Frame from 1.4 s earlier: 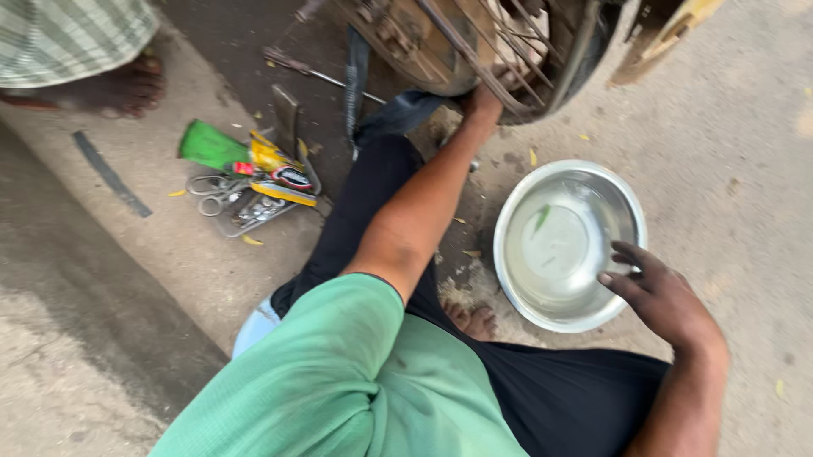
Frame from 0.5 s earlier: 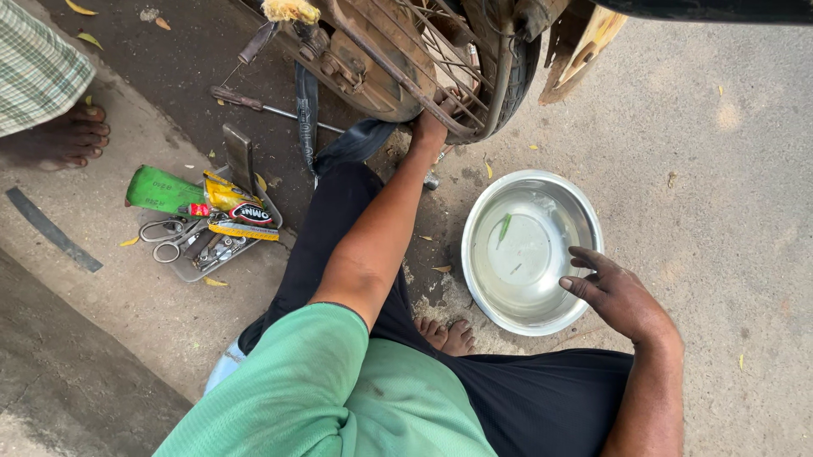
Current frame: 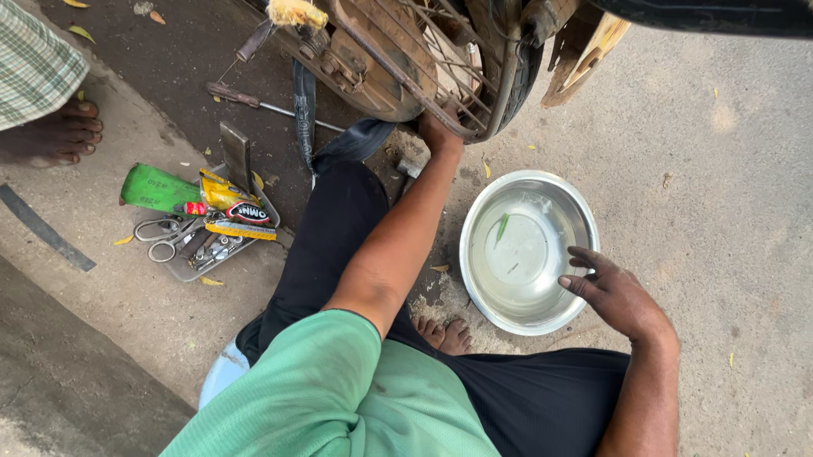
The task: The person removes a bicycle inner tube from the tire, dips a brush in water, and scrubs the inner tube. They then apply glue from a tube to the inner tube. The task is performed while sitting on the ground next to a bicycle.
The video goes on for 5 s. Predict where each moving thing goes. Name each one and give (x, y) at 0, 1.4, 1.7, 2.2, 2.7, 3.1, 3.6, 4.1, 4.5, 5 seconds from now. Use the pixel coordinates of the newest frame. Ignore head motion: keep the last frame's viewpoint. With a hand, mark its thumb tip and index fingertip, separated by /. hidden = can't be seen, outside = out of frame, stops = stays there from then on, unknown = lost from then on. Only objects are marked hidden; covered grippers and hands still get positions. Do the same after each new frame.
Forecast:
left hand: (454, 97)/(450, 100) (426, 97)/(432, 96) (447, 88)/(452, 89) (446, 91)/(438, 93) (427, 100)/(423, 109) (418, 110)/(414, 120) (418, 112)/(412, 122) (473, 131)/(460, 136) (479, 120)/(464, 124) (425, 102)/(412, 108)
right hand: (561, 279)/(575, 253) (567, 277)/(582, 249) (570, 276)/(585, 249) (571, 277)/(588, 250) (566, 277)/(579, 249) (564, 284)/(576, 254) (561, 279)/(570, 248) (529, 262)/(540, 233) (527, 261)/(539, 232) (565, 298)/(575, 267)

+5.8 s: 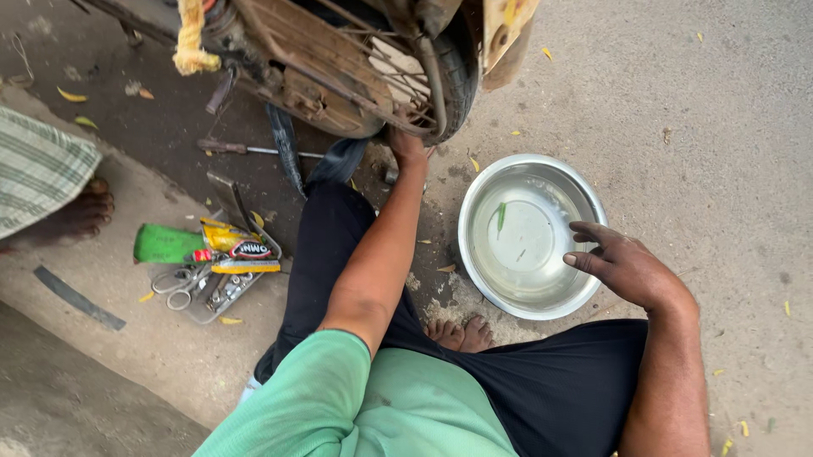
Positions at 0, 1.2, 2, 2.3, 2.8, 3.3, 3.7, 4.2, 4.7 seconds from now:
left hand: (397, 105)/(396, 106) (414, 107)/(412, 107) (416, 109)/(410, 109) (401, 109)/(398, 110) (388, 97)/(390, 103) (396, 119)/(398, 126) (438, 161)/(435, 160) (408, 117)/(425, 120) (413, 128)/(429, 121)
right hand: (563, 258)/(575, 229) (564, 258)/(576, 229) (573, 258)/(579, 225) (584, 254)/(591, 219) (596, 254)/(605, 221) (604, 253)/(614, 218) (592, 254)/(599, 221) (436, 179)/(437, 167) (415, 143)/(413, 124)

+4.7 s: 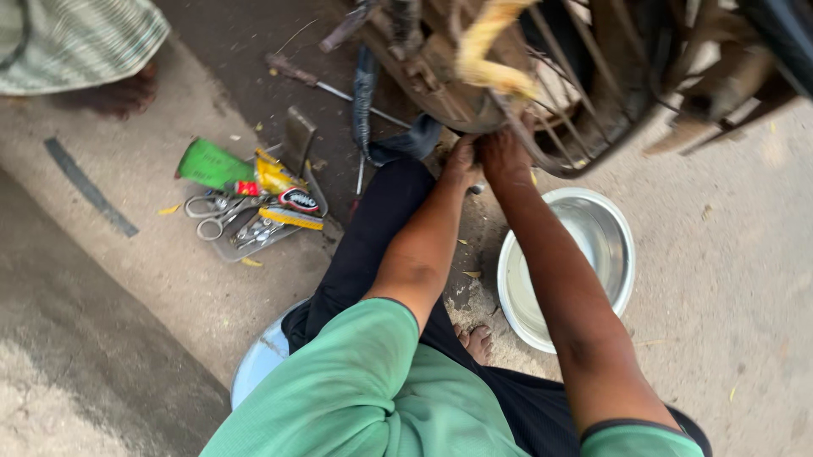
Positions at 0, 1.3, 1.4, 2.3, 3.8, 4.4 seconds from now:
black rubber inner tube: (409, 140) (401, 133) (398, 136) (420, 171) (401, 133) (398, 128)
left hand: (484, 121)/(500, 120) (436, 117)/(435, 108) (431, 118)/(433, 109) (491, 196)/(490, 181) (490, 160)/(475, 117) (494, 160)/(490, 111)
right hand: (486, 138)/(490, 118) (512, 168)/(519, 170) (551, 155)/(575, 158) (537, 114)/(599, 97) (547, 90)/(587, 87) (556, 89)/(589, 87)

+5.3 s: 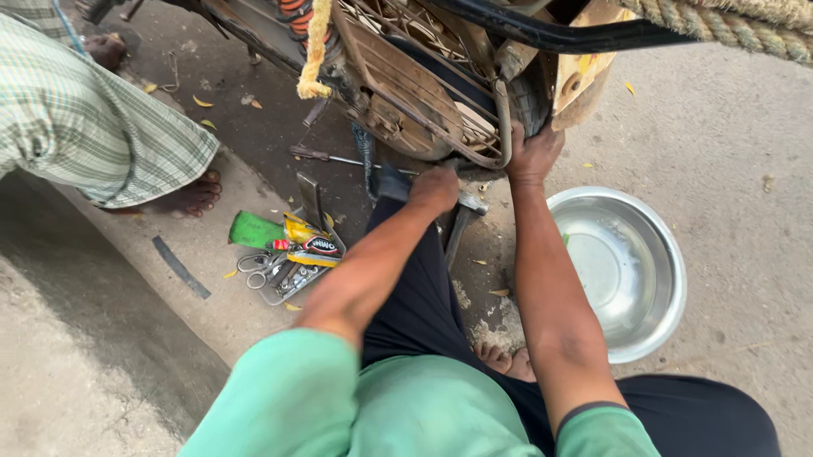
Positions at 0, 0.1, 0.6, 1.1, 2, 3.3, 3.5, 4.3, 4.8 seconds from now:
black rubber inner tube: (391, 185) (391, 200) (392, 220) (405, 241) (413, 226) (417, 278) (465, 297) (435, 264) (460, 270)
left hand: (451, 182)/(450, 176) (442, 201)/(441, 196) (461, 210)/(437, 178) (466, 207)/(466, 209) (438, 238)/(415, 195) (429, 282)/(418, 257) (488, 297)/(475, 265) (408, 301)/(401, 258) (467, 288)/(458, 272)
right hand: (513, 128)/(549, 119) (512, 131)/(550, 120) (514, 137)/(547, 117) (511, 137)/(540, 108) (512, 140)/(538, 118) (554, 139)/(554, 131) (550, 182)/(545, 173) (521, 193)/(523, 176) (556, 191)/(519, 166)

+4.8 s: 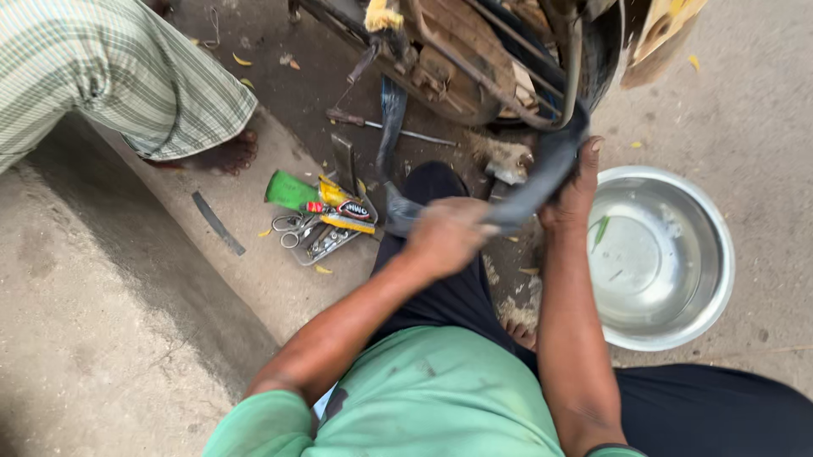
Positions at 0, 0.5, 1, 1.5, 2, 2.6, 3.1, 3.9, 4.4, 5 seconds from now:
black rubber inner tube: (489, 218) (461, 233) (473, 165) (476, 180) (484, 176) (518, 158) (529, 145) (510, 155) (497, 171) (495, 159)
green-handled valve tool: (601, 231) (601, 231) hidden hidden hidden (613, 248) (770, 160) (679, 148) (689, 145) (703, 142)
small metal valve core: (615, 274) (615, 274) (615, 274) (615, 274) hidden hidden hidden (664, 136) hidden hidden
left hand: (495, 235)/(487, 219) (536, 307)/(540, 279) (488, 178)/(486, 149) (488, 210)/(489, 183) (507, 188)/(506, 170) (551, 185)/(564, 158) (612, 157)/(625, 131) (603, 153)/(608, 127) (605, 153)/(626, 146) (579, 148)/(594, 129)
right hand: (597, 140)/(560, 118) (574, 166)/(584, 151) (577, 191)/(575, 193) (556, 232)/(565, 227) (591, 261)/(595, 264) (605, 250)/(610, 251) (724, 167)/(729, 164) (636, 151)/(641, 147) (721, 169)/(729, 155) (698, 143)/(709, 132)

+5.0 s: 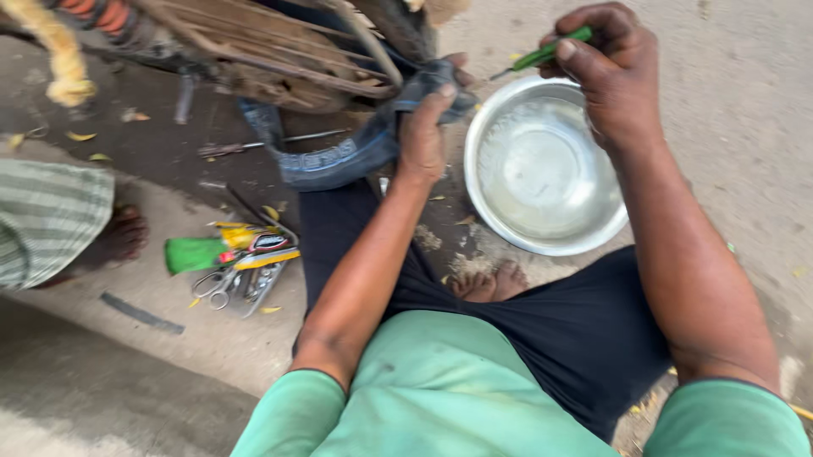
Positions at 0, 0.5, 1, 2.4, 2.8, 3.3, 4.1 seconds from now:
black rubber inner tube: (368, 143) (372, 143) (372, 146) (374, 171) stops
green-handled valve tool: (546, 53) (534, 64) (528, 78) (543, 50) (535, 53) (546, 38) (534, 45)
left hand: (444, 96)/(455, 65) (449, 96)/(464, 67) (447, 98)/(459, 73) (470, 114)/(463, 82) (470, 113)/(459, 82) (471, 110)/(464, 75) (474, 110)/(467, 78)
right hand: (553, 45)/(559, 28) (555, 63)/(554, 44) (539, 72)/(542, 55) (553, 26)/(548, 18) (565, 28)/(564, 16) (560, 13)/(574, 29) (564, 8)/(567, 22)

